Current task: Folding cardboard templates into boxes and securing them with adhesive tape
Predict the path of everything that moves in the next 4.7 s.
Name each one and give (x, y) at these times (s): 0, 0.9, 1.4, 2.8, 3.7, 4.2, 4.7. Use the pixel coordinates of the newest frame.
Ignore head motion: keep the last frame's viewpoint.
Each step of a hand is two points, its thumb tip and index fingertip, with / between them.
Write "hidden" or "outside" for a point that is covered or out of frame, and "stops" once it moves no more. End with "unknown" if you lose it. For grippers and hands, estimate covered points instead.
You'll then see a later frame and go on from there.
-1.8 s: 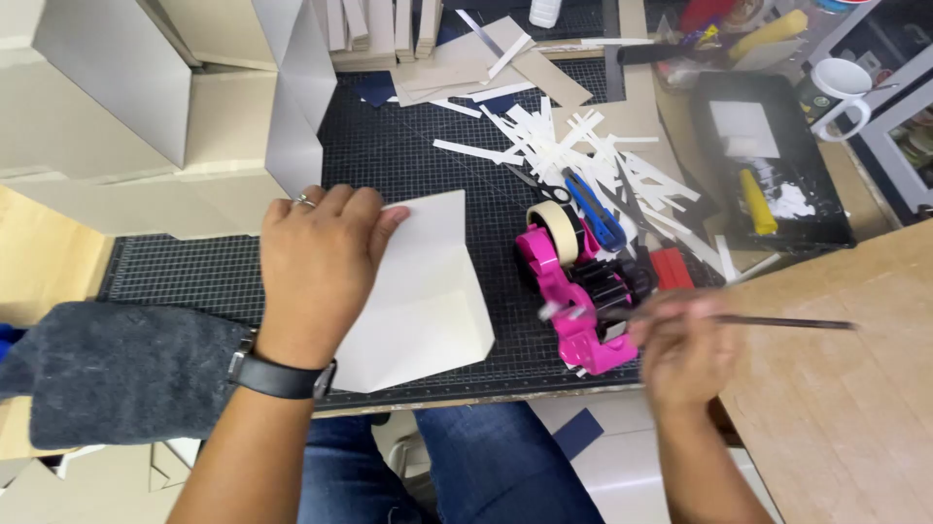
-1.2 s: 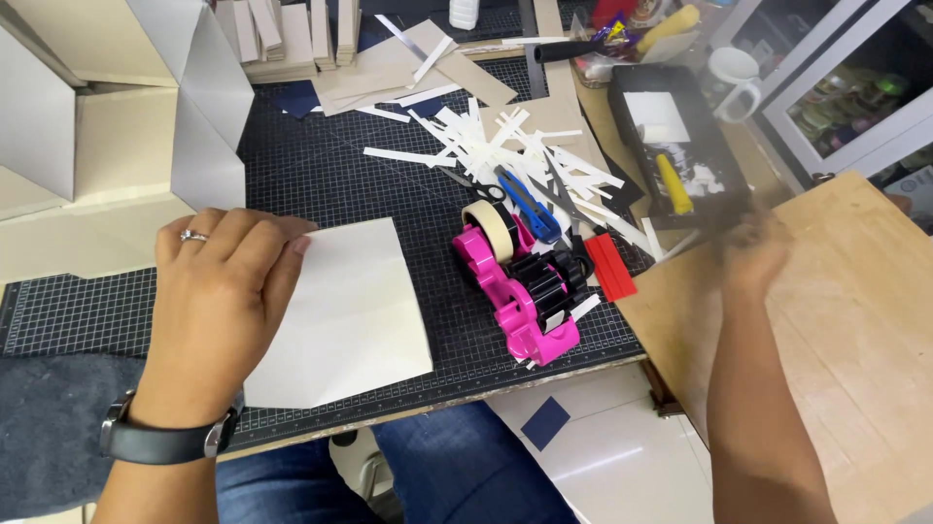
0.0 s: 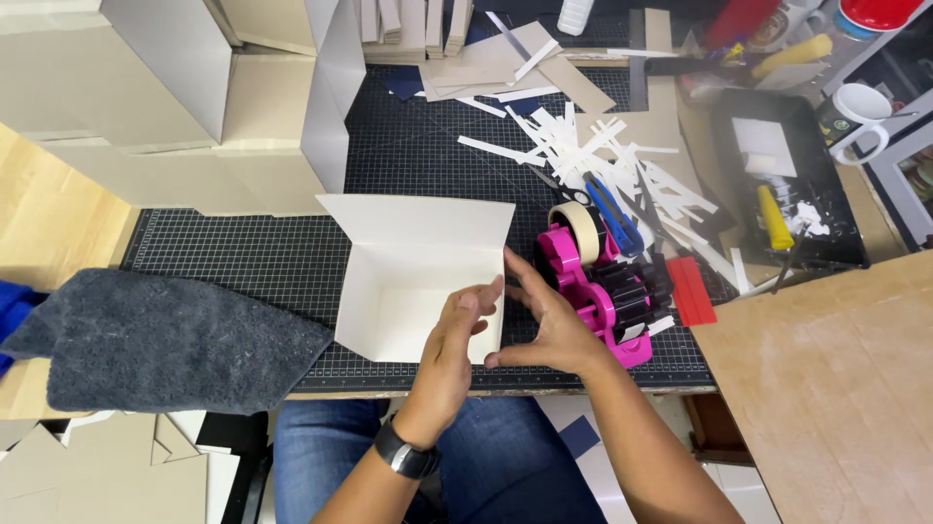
dark grey towel: (172, 344) (154, 342) (153, 341) (197, 339) stops
left hand: (466, 298)/(500, 281) (283, 363)/(227, 337) (249, 340)/(236, 342) (446, 328)/(483, 261) (451, 330)/(486, 263) (452, 336)/(488, 265) (482, 357)/(488, 273)
right hand: (488, 369)/(503, 251) (485, 357)/(501, 245) (484, 362)/(502, 245) (472, 364)/(505, 253) (471, 359)/(499, 286) stops

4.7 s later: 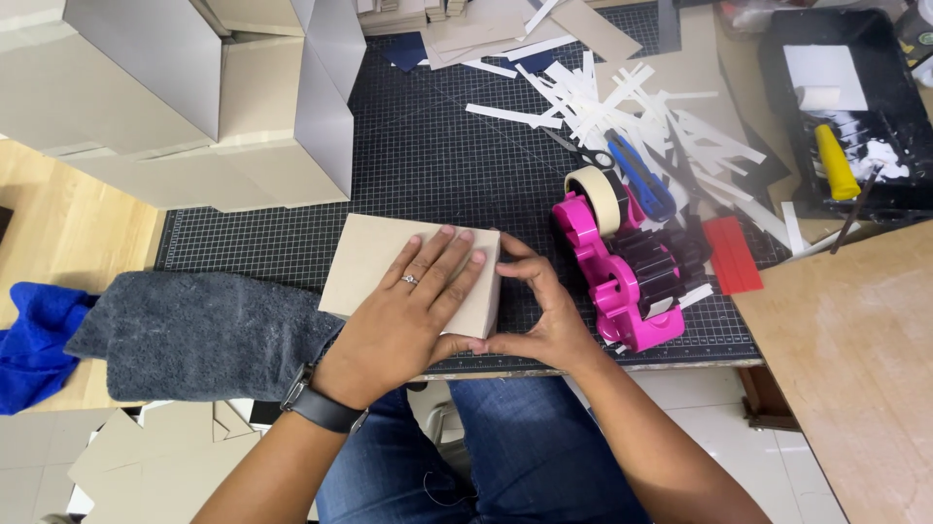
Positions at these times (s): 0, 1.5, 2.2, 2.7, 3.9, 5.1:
right hand: (483, 347)/(502, 273) (484, 349)/(501, 274) (485, 349)/(502, 273) (485, 349)/(502, 274) (478, 351)/(513, 230) (475, 356)/(502, 242)

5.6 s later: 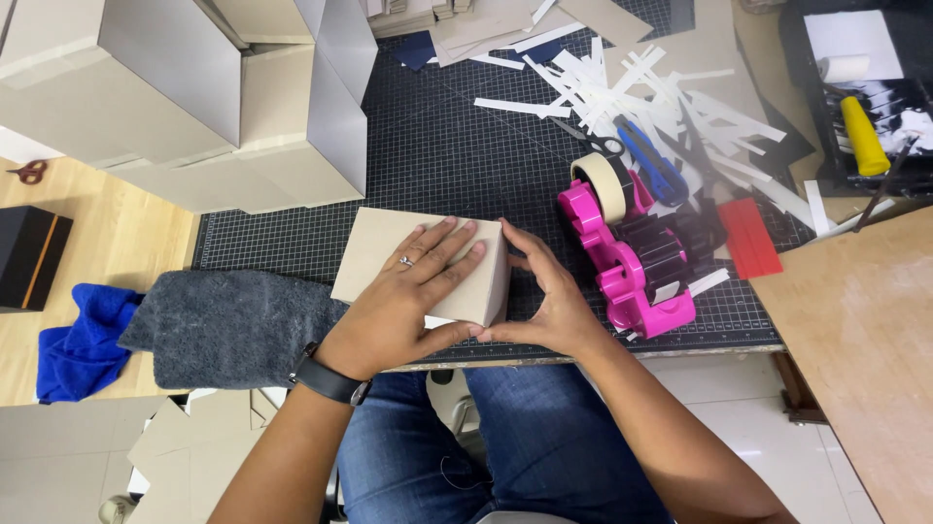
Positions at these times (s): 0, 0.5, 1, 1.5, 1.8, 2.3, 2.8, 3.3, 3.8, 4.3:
piece of masking tape: hidden hidden hidden hidden hidden hidden (656, 245) (548, 272) (499, 296) (490, 298)
left hand: (483, 329)/(487, 251) (483, 336)/(488, 252) (476, 298)/(486, 258) (475, 297)/(483, 255) (475, 298)/(482, 255) (474, 299)/(479, 258) (472, 295)/(474, 264) (466, 286)/(471, 266) (470, 293)/(472, 264) (476, 309)/(474, 263)
right hand: (480, 341)/(503, 227) (484, 339)/(505, 228) (483, 342)/(507, 229) (528, 312)/(576, 217) (698, 211)/(685, 207) (670, 191)/(665, 205) (665, 235)/(685, 241) (571, 281)/(563, 276) (521, 304)/(512, 297) (515, 304)/(506, 301)

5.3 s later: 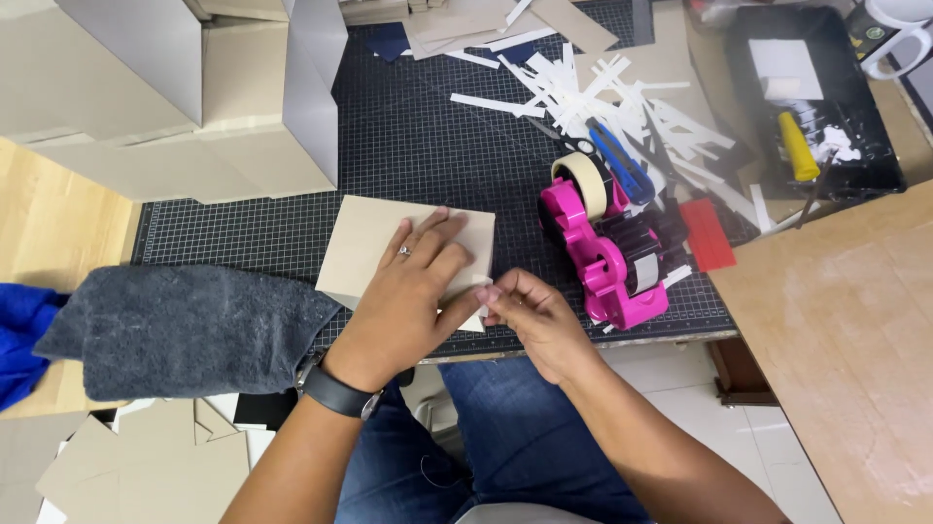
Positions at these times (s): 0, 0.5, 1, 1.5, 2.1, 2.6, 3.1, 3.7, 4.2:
folded cardboard box: (407, 262) (409, 263) (415, 263) (417, 263) (418, 262) (421, 263) stops
left hand: (486, 295)/(470, 267) (492, 301)/(475, 264) (481, 286)/(472, 266) (472, 328)/(476, 243) (479, 296)/(493, 251) (480, 298)/(493, 253) (479, 329)/(491, 262) (473, 282)/(489, 257) (479, 269)/(496, 249)
right hand: (486, 293)/(488, 298) (489, 279)/(507, 280) (544, 303)/(552, 296) (527, 264)/(530, 202) (489, 271)/(482, 234) (490, 271)/(485, 235) (490, 272)/(483, 222) (485, 274)/(487, 193) (489, 277)/(508, 165)

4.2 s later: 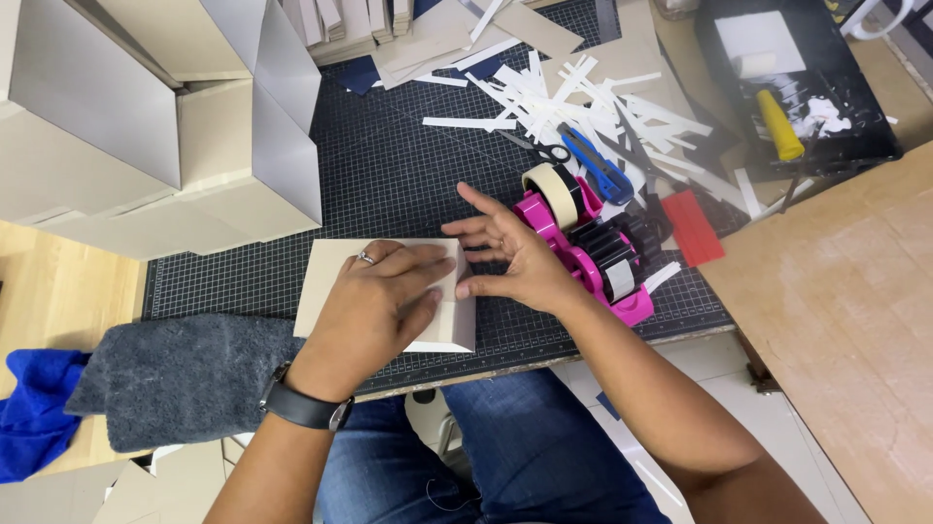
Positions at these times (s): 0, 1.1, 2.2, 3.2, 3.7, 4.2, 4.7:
piece of masking tape: hidden (617, 270) (459, 255) (452, 250) stops
left hand: (438, 294)/(455, 272) (429, 298)/(448, 261) (435, 296)/(450, 268) (463, 262)/(446, 267) (458, 279)/(448, 265) (446, 293)/(456, 273) (422, 293)/(449, 279)
right hand: (456, 299)/(463, 187) (630, 269)/(634, 264) (474, 249)/(472, 251) (466, 253)/(464, 259) (464, 235)/(473, 233) (466, 268)/(476, 250) (660, 219)/(624, 211)

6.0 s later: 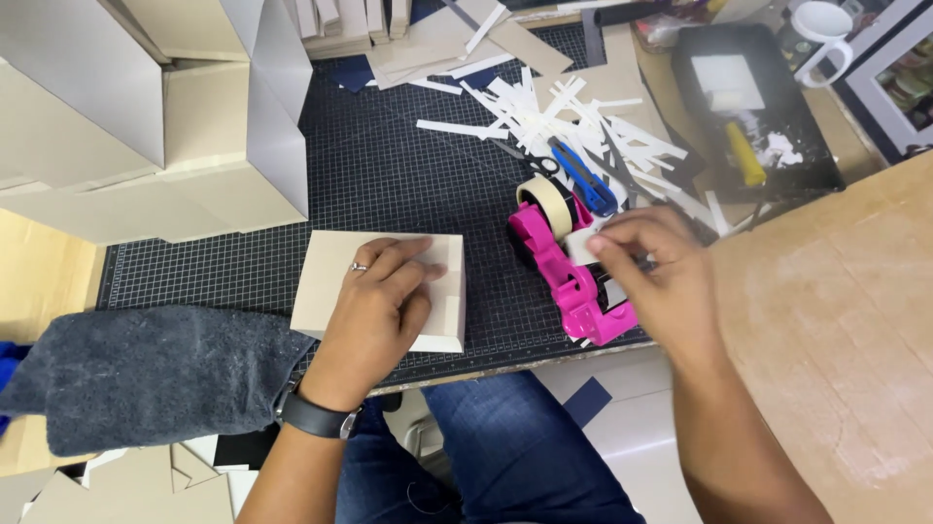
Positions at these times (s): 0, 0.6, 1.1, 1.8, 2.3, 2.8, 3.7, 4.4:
piece of masking tape: (582, 246) (461, 281) (459, 281) (460, 284) (459, 287) (456, 288) stops
red plastic squeegee: (670, 242) (670, 242) (670, 242) (670, 242) (670, 242) (670, 242) (655, 194) (444, 250)
left hand: (421, 288)/(442, 276) (434, 281)/(438, 274) (448, 292)/(444, 269) (448, 292)/(439, 274) (462, 286)/(442, 275) (464, 269)/(445, 255) (430, 246)/(434, 236) (419, 252)/(431, 242)
right hand: (588, 244)/(593, 242) (479, 283)/(473, 282) (476, 283)/(470, 282) (470, 283)/(468, 284) (471, 285)/(486, 285) (563, 294)/(574, 280) (648, 204)/(668, 173) (476, 267)/(435, 240)

